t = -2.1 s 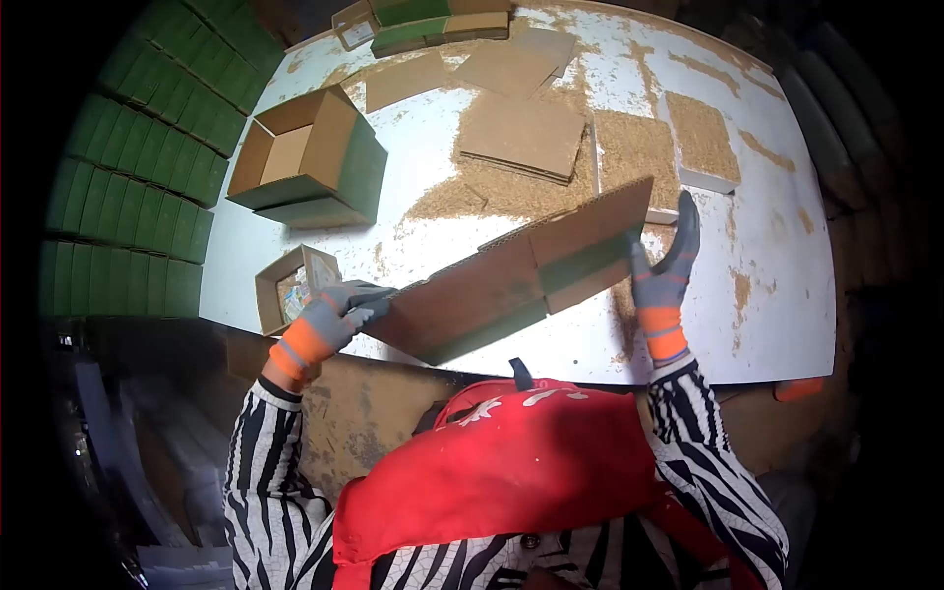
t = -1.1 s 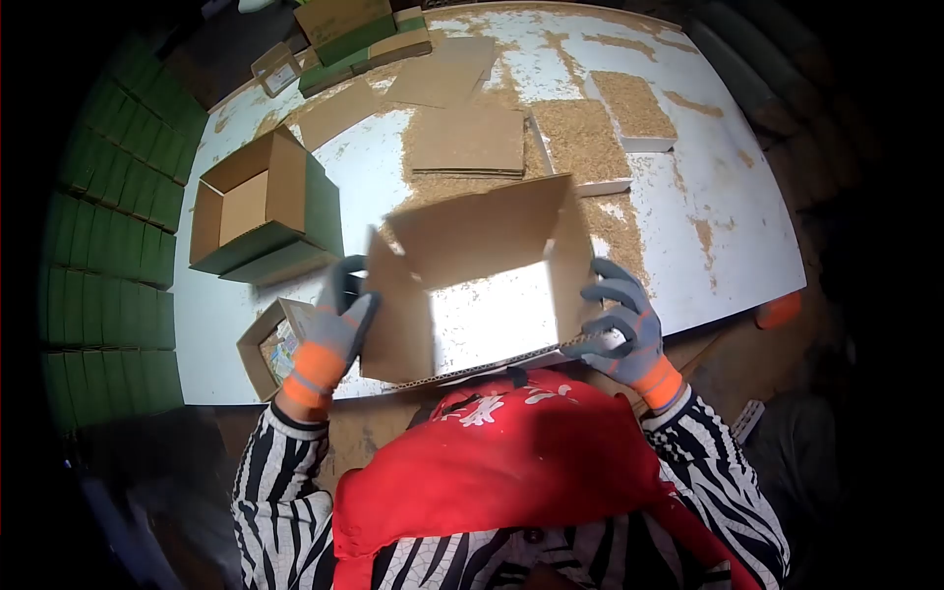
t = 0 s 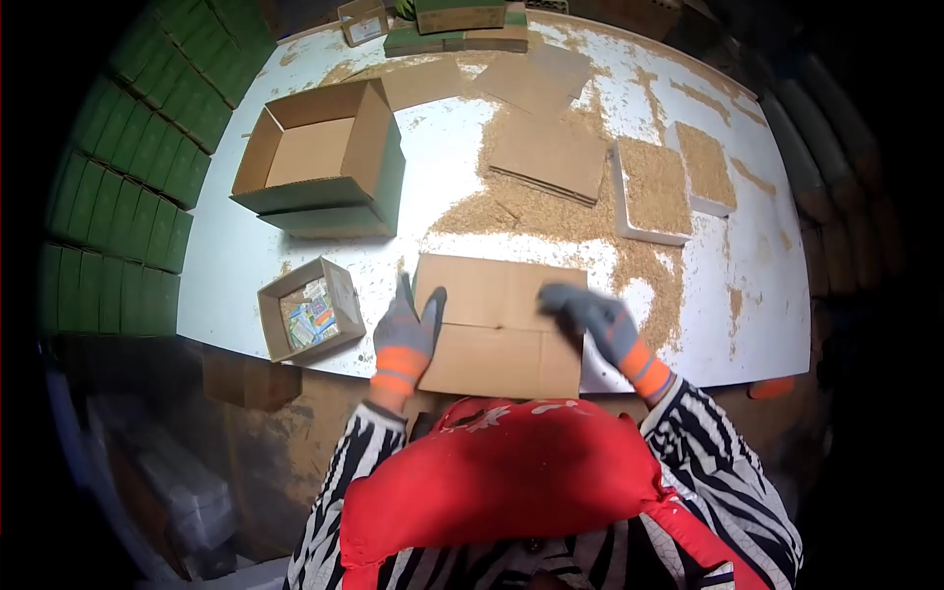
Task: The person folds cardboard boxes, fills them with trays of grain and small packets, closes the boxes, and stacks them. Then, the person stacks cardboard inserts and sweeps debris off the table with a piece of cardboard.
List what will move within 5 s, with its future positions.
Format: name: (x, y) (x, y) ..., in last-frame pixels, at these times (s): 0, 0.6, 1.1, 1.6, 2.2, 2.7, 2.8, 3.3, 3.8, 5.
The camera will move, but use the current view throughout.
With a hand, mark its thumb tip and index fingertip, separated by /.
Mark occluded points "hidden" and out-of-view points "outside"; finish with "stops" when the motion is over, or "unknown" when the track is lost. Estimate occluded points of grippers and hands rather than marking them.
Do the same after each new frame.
green and brown cardboard box: (499, 326) (492, 311) (486, 310) (488, 304) (474, 307) (505, 320) (501, 316) (527, 303) stops
white foam tray of grain: (652, 189) (652, 189) (654, 194) (707, 363) (611, 280) (522, 298) (519, 304) stops
brown cardboard insert sheet: (547, 155) (547, 155) (547, 155) (547, 155) (547, 155) (547, 155) (547, 155) (547, 155) (529, 152) (622, 127)
left hand: (436, 298)/(398, 277) (399, 279)/(408, 264) (416, 298)/(404, 285) (420, 288)/(407, 265) (436, 276)/(438, 262) (428, 283)/(447, 269) (430, 282)/(444, 267) (451, 286)/(430, 265) (299, 320)/(288, 324) (292, 308)/(289, 311)
right hand: (574, 309)/(564, 283) (585, 381)/(571, 355) (673, 239)/(682, 235) (727, 397)/(735, 404) (688, 331)/(705, 290) (581, 310)/(610, 261) (571, 310)/(599, 262) (574, 219)/(576, 198) (559, 181)/(547, 162) (675, 174)/(673, 166)

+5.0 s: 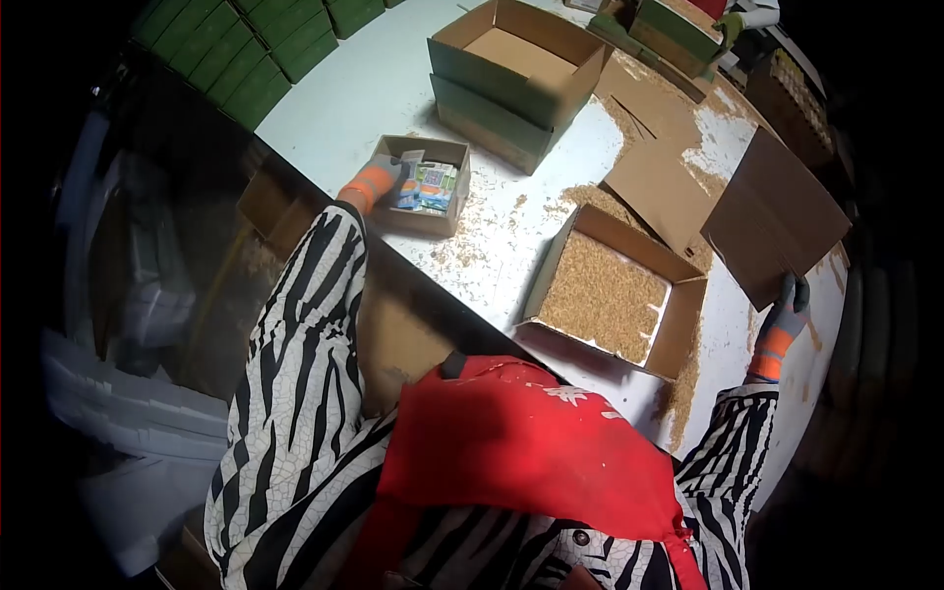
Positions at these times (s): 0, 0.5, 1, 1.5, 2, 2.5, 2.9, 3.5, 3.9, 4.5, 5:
green and brown cardboard box: (617, 295) (617, 295) (617, 295) (635, 299) (695, 119) (521, 27) (519, 20) (519, 20) (519, 20) outside outside
small cardboard box of packets: (422, 184) (422, 184) (422, 184) (422, 184) (422, 184) (422, 184) (422, 184) (422, 184) (422, 184) (422, 184) (410, 202)
brown cardboard insert sheet: (774, 217) (681, 249) (627, 299) (630, 301) (720, 153) (505, 27) (520, 29) (520, 29) (520, 29) hidden hidden
green and brown cardboard box: (519, 62) (519, 62) (519, 62) (519, 62) (519, 62) (519, 62) (519, 62) (519, 62) (519, 62) outside outside
green and brown cardboard box: (499, 130) (499, 130) (499, 130) (499, 130) (499, 130) (499, 130) (499, 130) (499, 130) (483, 120) (481, 20) (501, 24)
left hand: (403, 171)/(395, 172) (621, 277)/(630, 242) (552, 242)/(557, 234) (603, 293)/(575, 254) (383, 38)/(400, 29) (421, 62)/(438, 63) (399, 92)/(406, 91) (341, 185)/(337, 193) (339, 169)/(341, 174) (333, 142)/(346, 137) (373, 157)/(381, 157)
right hand: (790, 274)/(789, 268) (737, 285)/(739, 266) (690, 323)/(689, 301) (668, 315)/(664, 300) (716, 195)/(683, 169) (568, 49)/(584, 61) (581, 146)/(569, 156) (563, 148)/(569, 148) (509, 132)/(563, 133) (524, 40)/(522, 43) (458, 199)/(469, 199)

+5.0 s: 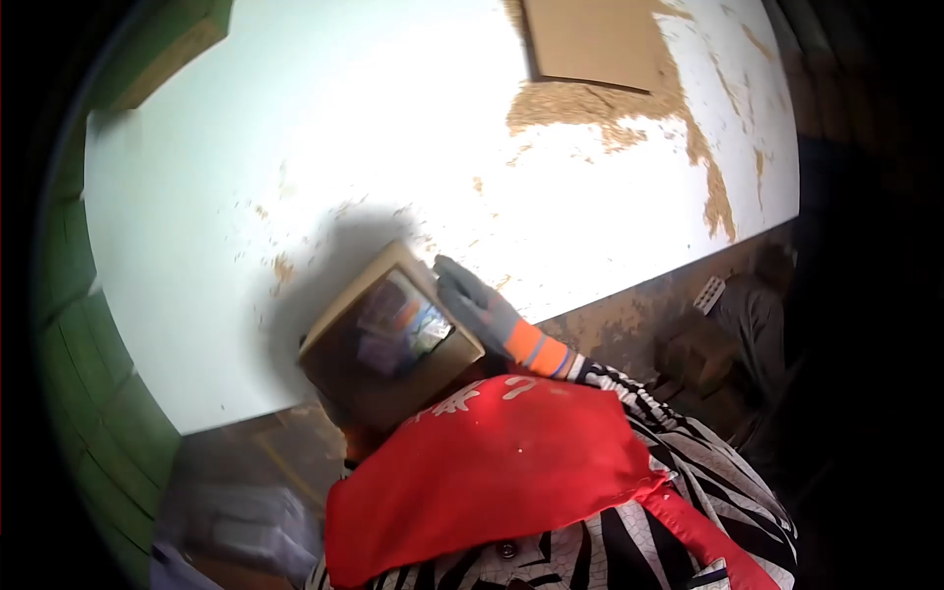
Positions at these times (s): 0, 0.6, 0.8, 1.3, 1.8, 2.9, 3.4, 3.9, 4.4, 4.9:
small cardboard box of packets: (391, 336) (518, 319) (539, 314) (449, 253) stops
stack of cardboard inserts: (593, 37) (593, 37) (593, 37) (597, 32) (579, 28) outside outside outside outside outside
green and brown cardboard box: (194, 40) outside outside outside hidden hidden hidden hidden hidden hidden
left hand: (299, 358)/(292, 330) (502, 376)/(506, 349) (549, 370)/(544, 346) (342, 256)/(340, 243) outside outside outside outside outside outside
right hand: (450, 295)/(441, 264) (614, 310)/(599, 290) (637, 306)/(626, 288) (673, 76)/(687, 70) (639, 26)/(629, 34) outside outside outside outside outside

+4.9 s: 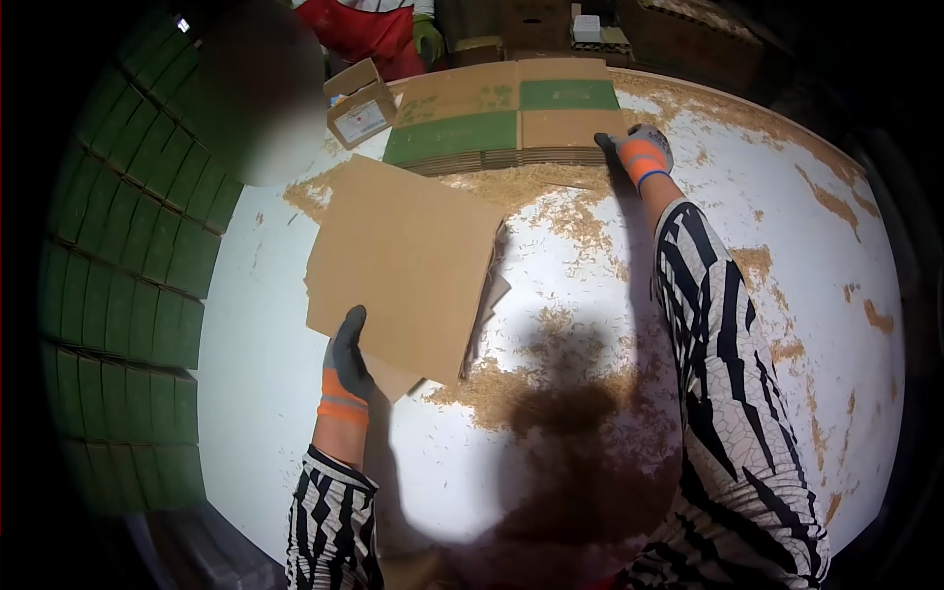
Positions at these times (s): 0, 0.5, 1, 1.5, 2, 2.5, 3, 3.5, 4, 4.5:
small cardboard box of packets: (416, 571) (416, 571) (416, 571) (416, 571) (402, 587) (371, 576) (352, 589) stops
stack of cardboard inserts: (409, 280) (430, 235) (526, 154) (526, 154) (526, 154) (526, 154) hidden hidden hidden hidden
brown cardboard insert sheet: (404, 292) (427, 248) (541, 161) hidden hidden hidden hidden hidden hidden hidden
grey-brown cardboard insert sheet: (443, 289) (479, 242) (561, 149) hidden hidden hidden hidden hidden hidden hidden
flattened green and brown carton: (504, 112) (586, 102) (781, 186) (400, 371) (437, 462) (805, 503) (494, 336) (460, 221) (490, 152) (459, 144)
left hand: (356, 311)/(372, 296) (378, 265)/(396, 246) (519, 224)/(499, 213) (274, 558)/(260, 518) outside outside outside (476, 534)/(444, 511) (482, 527)/(453, 503) (482, 528)/(454, 506)
right hand: (600, 137)/(634, 138) (733, 158)/(738, 150) (821, 347)/(833, 324) (643, 588)/(705, 568) outside outside (575, 521)/(570, 486) (523, 445)/(500, 405) (514, 225)/(510, 191) (535, 241)/(504, 196)

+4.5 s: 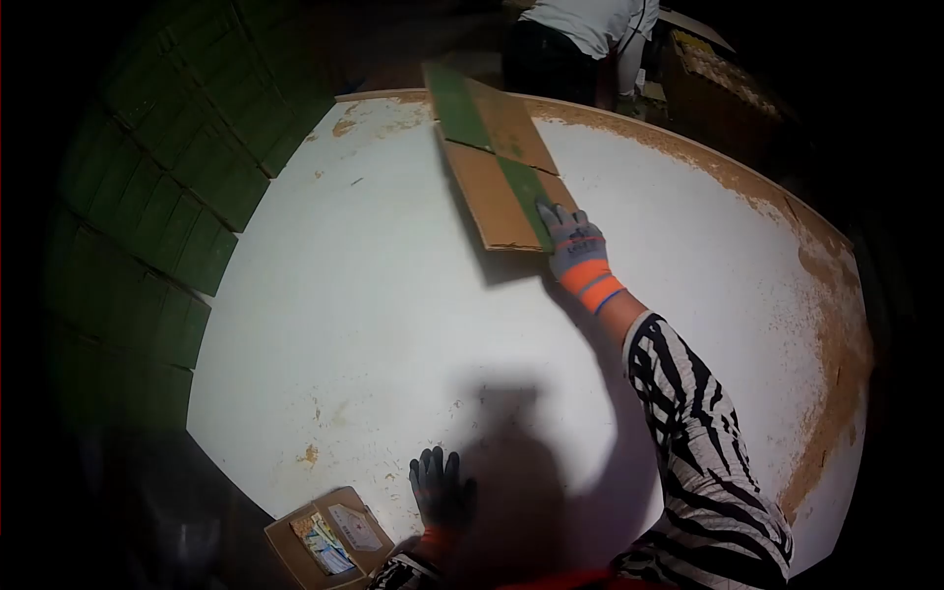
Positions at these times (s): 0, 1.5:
flattened green and brown carton: (499, 162) (634, 300)
left hand: (473, 482)/(453, 456) (455, 413)/(446, 394)
right hand: (560, 244)/(545, 207) (670, 355)/(667, 334)

